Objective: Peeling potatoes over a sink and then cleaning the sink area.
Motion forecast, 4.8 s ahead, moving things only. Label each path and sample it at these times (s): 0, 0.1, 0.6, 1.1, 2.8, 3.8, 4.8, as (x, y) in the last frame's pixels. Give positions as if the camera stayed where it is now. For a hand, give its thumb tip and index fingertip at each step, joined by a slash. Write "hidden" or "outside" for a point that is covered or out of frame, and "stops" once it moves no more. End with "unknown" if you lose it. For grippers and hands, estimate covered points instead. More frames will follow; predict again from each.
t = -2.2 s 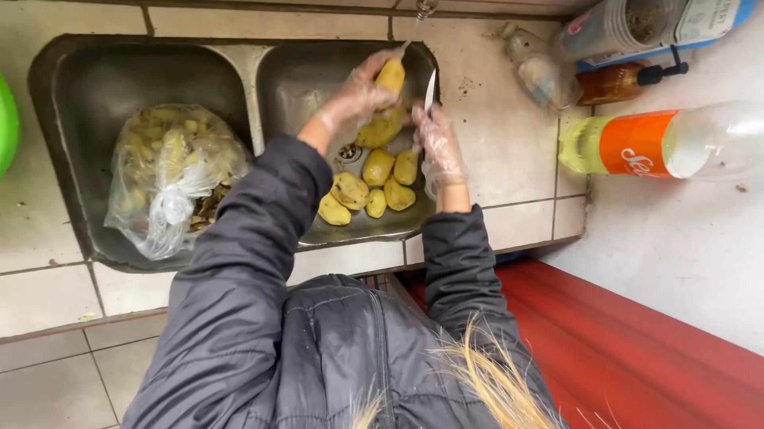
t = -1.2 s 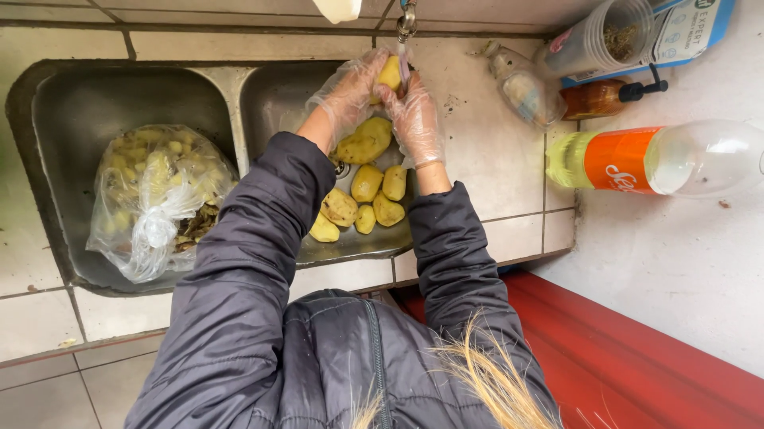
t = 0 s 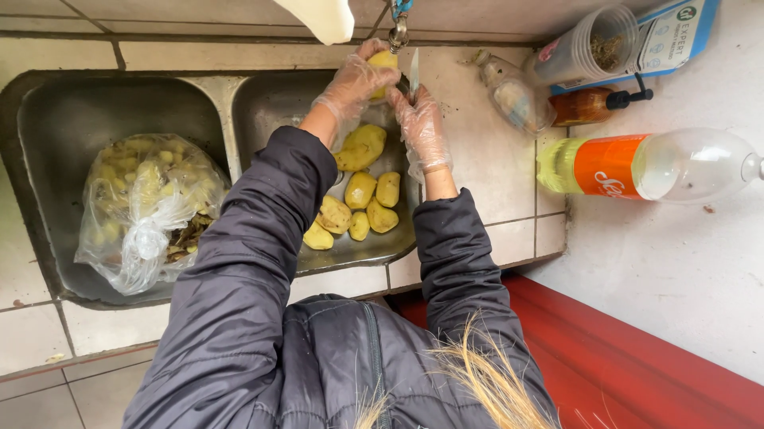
small paring knife: (413, 81) (411, 81) (412, 75) (389, 80) (394, 151) hidden (426, 43)
peeled yellow potato: (388, 188) (388, 188) (388, 188) (388, 188) (388, 188) (411, 66) (409, 48)
left hand: (396, 73)/(390, 53) (400, 67)/(393, 55) (400, 81)/(386, 41) (376, 48)/(377, 45) unknown
right hand: (393, 92)/(400, 100) (391, 93)/(401, 103) (385, 91)/(393, 88) (376, 95)/(380, 94) (379, 166)/(393, 160) (407, 79)/(406, 74) (420, 53)/(428, 57)

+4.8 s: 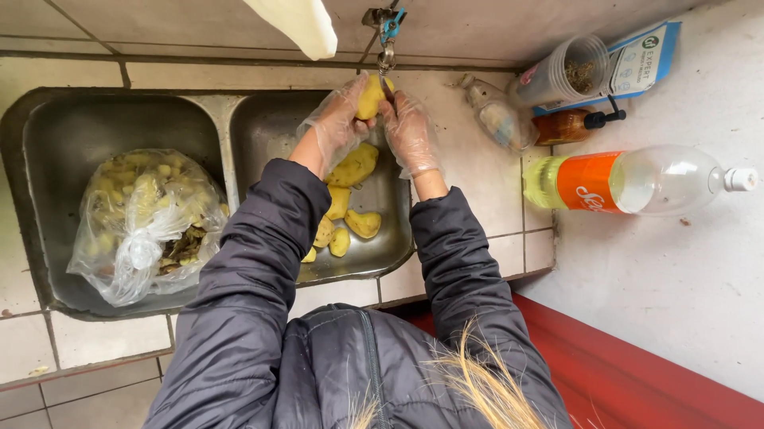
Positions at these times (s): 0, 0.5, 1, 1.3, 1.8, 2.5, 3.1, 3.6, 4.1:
small paring knife: (388, 93) (391, 101) (400, 97) (405, 94) (378, 113) (334, 145) (295, 201) (343, 151) (380, 137)
peeled yellow potato: (371, 98) (358, 87) (370, 93) (370, 97) (366, 106) (304, 157) (272, 183) outside hidden
left hand: (364, 72)/(378, 89) (360, 74)/(359, 74) (373, 111)/(367, 67) (361, 81)/(373, 80) (376, 132)/(371, 89) (297, 131)/(314, 134) (262, 159)/(281, 160) (64, 158)/outside (33, 155)/(32, 145)
right hand: (382, 102)/(391, 105) (382, 112)/(385, 117) (386, 93)/(383, 79) (378, 103)/(384, 77) (382, 111)/(383, 101) (317, 176)/(340, 165) (278, 215)/(312, 202) (337, 166)/(353, 170) (387, 157)/(387, 151)

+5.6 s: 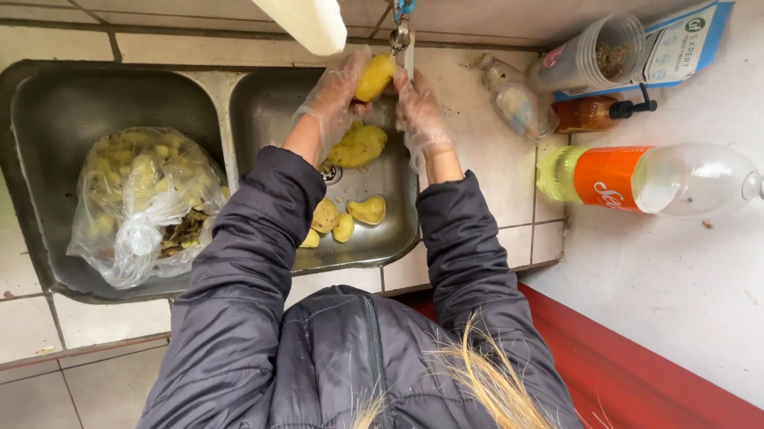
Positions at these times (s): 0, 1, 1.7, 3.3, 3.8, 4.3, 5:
small paring knife: (408, 69) (414, 56) (414, 62) (402, 133) (417, 92) (432, 50) (415, 35)
spotted peeled potato: (323, 216) (323, 216) (323, 216) (323, 216) (331, 180) (396, 58) (385, 53)
left hand: (363, 54)/(373, 65) (354, 41)/(369, 65) (365, 46)/(377, 58) (62, 149)/(67, 144) (318, 182)/(312, 177) (409, 49)/(396, 34) (388, 30)/(386, 30)
right hand: (397, 71)/(391, 72) (400, 67)/(394, 70) (414, 63)/(398, 80) (391, 167)/(392, 156) (325, 183)/(338, 162) (413, 49)/(407, 52) (399, 36)/(395, 32)

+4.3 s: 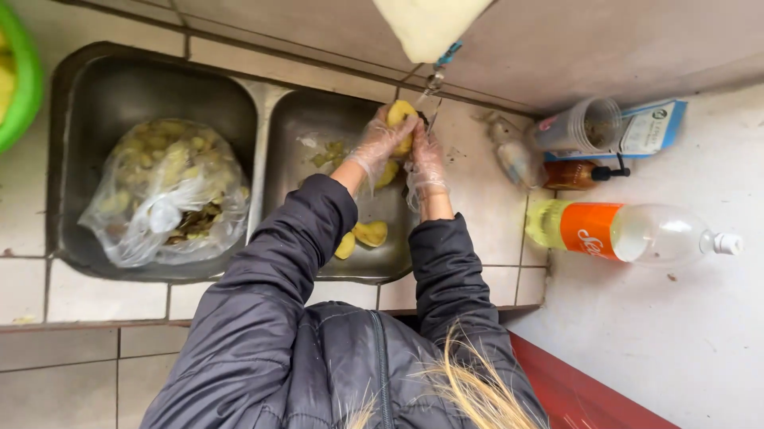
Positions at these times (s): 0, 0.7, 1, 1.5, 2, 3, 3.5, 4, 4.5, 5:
small paring knife: (432, 122) (419, 108) (418, 109) (416, 112) (408, 113) (406, 114) (410, 117) (413, 120) (421, 113) (430, 106)
spotted peeled potato: (401, 123) (393, 118) (396, 118) (391, 123) (390, 125) (385, 105) (391, 109) (378, 107) (393, 108) (411, 109)
left hand: (413, 118)/(403, 104) (399, 101)/(396, 100) (398, 92)/(403, 101) (389, 95)/(399, 103) (392, 99)/(394, 108) (376, 86)/(389, 89) (381, 88)/(391, 93) (386, 102)/(375, 85) (396, 98)/(389, 89) (406, 95)/(394, 79)
right hand: (417, 119)/(411, 119) (407, 107)/(403, 102) (406, 111)/(406, 103) (405, 119)/(412, 121) (393, 132)/(409, 129) (384, 134)/(398, 136) (384, 128)/(400, 127) (401, 124)/(402, 140) (415, 110)/(414, 106) (419, 100)/(406, 101)

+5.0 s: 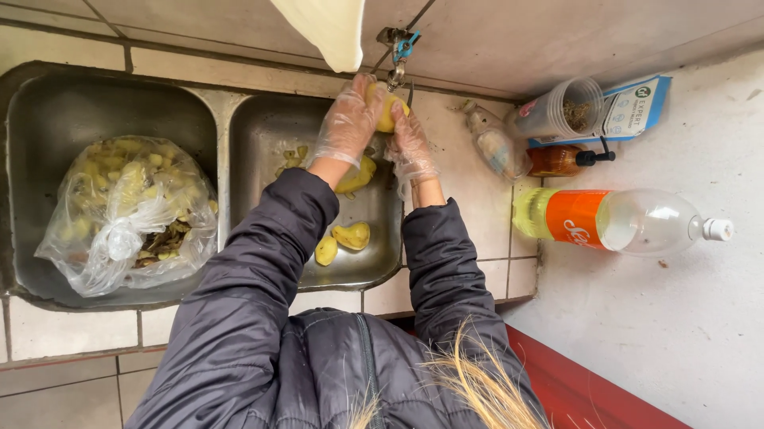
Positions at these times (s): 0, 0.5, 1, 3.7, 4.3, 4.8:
small paring knife: (408, 105) (395, 146) (393, 146) (375, 186) (378, 166) (393, 99)
long peeled potato: (297, 248) (297, 248) (297, 248) (297, 248) (330, 172) (364, 113)
left hand: (382, 96)/(368, 79) (377, 92)/(376, 85) (387, 85)/(378, 84) (191, 171)/(178, 176) (339, 198)/(331, 166) (348, 110)/(354, 90)
right hand: (396, 101)/(384, 101) (403, 100)/(378, 124) (402, 103)/(379, 113) (360, 196)/(368, 182) (362, 170)/(367, 166) (384, 92)/(380, 92)

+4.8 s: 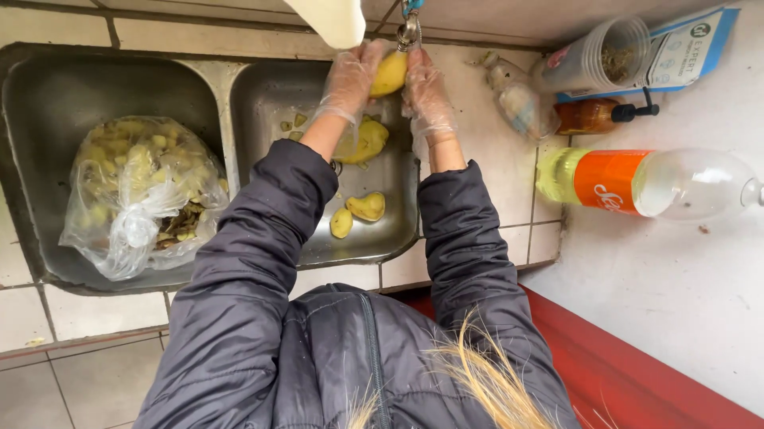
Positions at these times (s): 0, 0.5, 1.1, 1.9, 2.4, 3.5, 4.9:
small paring knife: (418, 57) (417, 58) (386, 121) (419, 51) (415, 41) (421, 70) (345, 111)
long peeled potato: (388, 74) (385, 62) (380, 57) (392, 64) (380, 66) (388, 62) (321, 107)
left hand: (370, 71)/(376, 49) (370, 37)/(381, 49) (367, 45)/(375, 13) (384, 71)/(407, 51) (379, 41)/(381, 40) (376, 47)/(381, 46) (314, 83)/(329, 87)
right hand: (409, 51)/(404, 49) (410, 54)/(393, 62) (392, 65)/(378, 87) (408, 48)/(393, 60) (405, 34)/(395, 52) (387, 78)/(399, 65) (336, 126)/(351, 127)

